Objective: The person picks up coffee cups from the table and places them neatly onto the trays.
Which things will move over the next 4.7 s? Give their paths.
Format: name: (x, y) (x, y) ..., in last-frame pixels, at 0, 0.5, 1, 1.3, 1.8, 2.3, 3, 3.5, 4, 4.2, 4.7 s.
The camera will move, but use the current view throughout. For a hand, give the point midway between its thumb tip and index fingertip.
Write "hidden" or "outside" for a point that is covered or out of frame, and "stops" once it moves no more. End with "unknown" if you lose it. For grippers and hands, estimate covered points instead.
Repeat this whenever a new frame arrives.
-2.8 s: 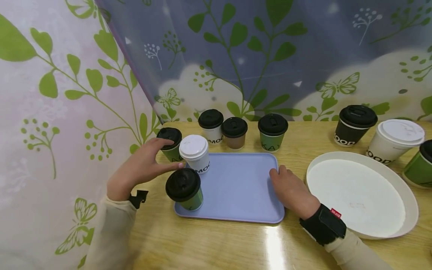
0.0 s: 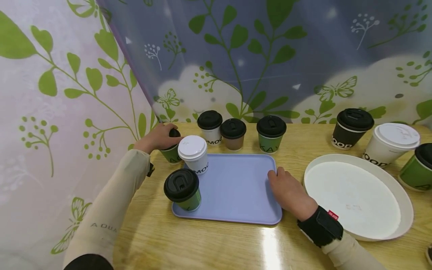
green paper cup with black lid: (170, 147) (169, 146) (158, 142) (153, 130) (162, 127) (185, 137) (202, 135) (214, 134) (219, 133) (224, 132) (227, 134)
left hand: (183, 133) (179, 132) (162, 126) (155, 118) (164, 120) (187, 128) (208, 126) (221, 124) (228, 124) (232, 122) (238, 126)

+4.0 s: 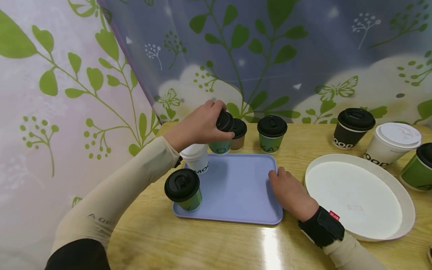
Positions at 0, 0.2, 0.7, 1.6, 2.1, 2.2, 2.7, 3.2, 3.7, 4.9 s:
green paper cup with black lid: (220, 133) (224, 131) (228, 134) (223, 141) (225, 147) (225, 147) (227, 156) stops
left hand: (229, 124) (233, 122) (238, 126) (235, 133) (237, 138) (237, 140) (239, 148) stops

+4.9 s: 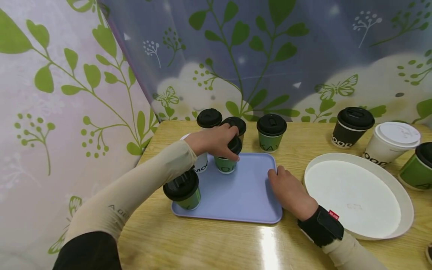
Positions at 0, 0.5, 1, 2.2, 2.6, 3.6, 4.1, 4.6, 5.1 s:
white paper cup with black lid: (209, 120) (209, 120) (209, 120) (209, 120) (209, 120) (211, 126) (211, 124) (210, 110) (208, 98)
left hand: (238, 147) (238, 148) (237, 148) (217, 112) (217, 115) (219, 121) (218, 119) (214, 104) (210, 91)

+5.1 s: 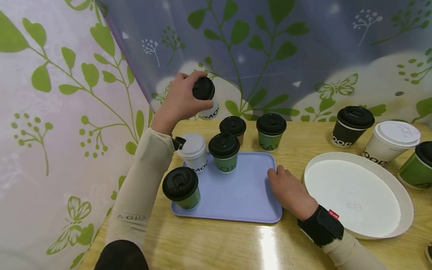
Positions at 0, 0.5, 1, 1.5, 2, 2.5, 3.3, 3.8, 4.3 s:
white paper cup with black lid: (206, 98) (203, 115) (215, 150) (222, 167) (227, 184) (228, 190) (223, 187) (220, 185) (220, 184)
left hand: (210, 91) (207, 107) (221, 141) (230, 160) (233, 177) (235, 185) (230, 181) (228, 180) (227, 179)

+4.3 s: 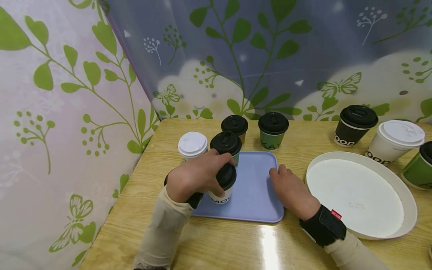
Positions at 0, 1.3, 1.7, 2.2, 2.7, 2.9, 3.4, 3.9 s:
left hand: (229, 178) (234, 183) (234, 182) (235, 183) (236, 180) (237, 179) (232, 134) (237, 114)

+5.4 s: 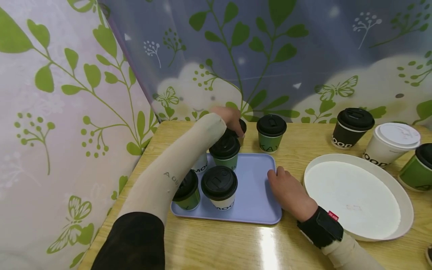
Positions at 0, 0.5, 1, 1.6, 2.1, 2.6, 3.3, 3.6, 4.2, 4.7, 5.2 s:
brown paper cup with black lid: (236, 131) (234, 123) (237, 106) (260, 120) (271, 142) (268, 147) (265, 152) (266, 153) (262, 148) (258, 151) (258, 152)
left hand: (240, 127) (239, 116) (239, 102) (264, 115) (275, 138) (274, 141) (272, 148) (270, 148) (267, 144) stops
right hand: (271, 179) (271, 178) (271, 178) (270, 178) (268, 169) (269, 170) (269, 173) (270, 174) (271, 179) stops

